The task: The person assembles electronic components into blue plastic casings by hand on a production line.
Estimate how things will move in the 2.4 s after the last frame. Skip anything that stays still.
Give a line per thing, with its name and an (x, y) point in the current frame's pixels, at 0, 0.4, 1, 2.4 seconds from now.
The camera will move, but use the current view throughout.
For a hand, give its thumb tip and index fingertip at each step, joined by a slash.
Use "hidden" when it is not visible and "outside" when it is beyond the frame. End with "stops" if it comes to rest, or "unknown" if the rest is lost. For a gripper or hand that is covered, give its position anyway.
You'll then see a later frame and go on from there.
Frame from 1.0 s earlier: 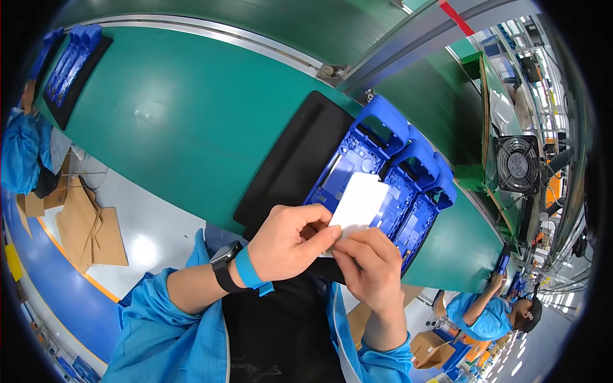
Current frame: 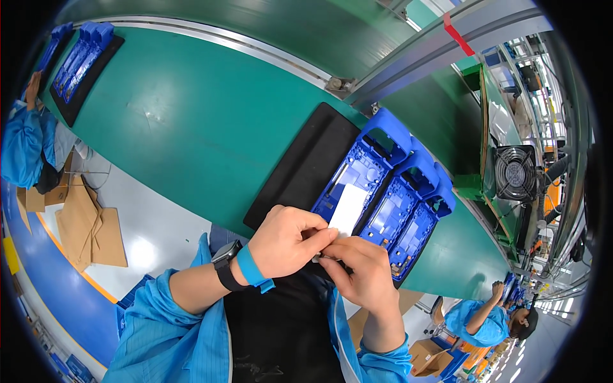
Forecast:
white backing sheet: (347, 213) (357, 213) (354, 215) (257, 139)
small gray adhesive pad: hidden hidden (317, 243) (337, 209)
left hand: (333, 233)/(327, 238) (326, 261)/(343, 224) (313, 245)/(324, 227) (239, 183)/(227, 156)
right hand: (323, 259)/(327, 251) (337, 245)/(337, 243) (323, 244)/(327, 239) (347, 207)/(348, 205)

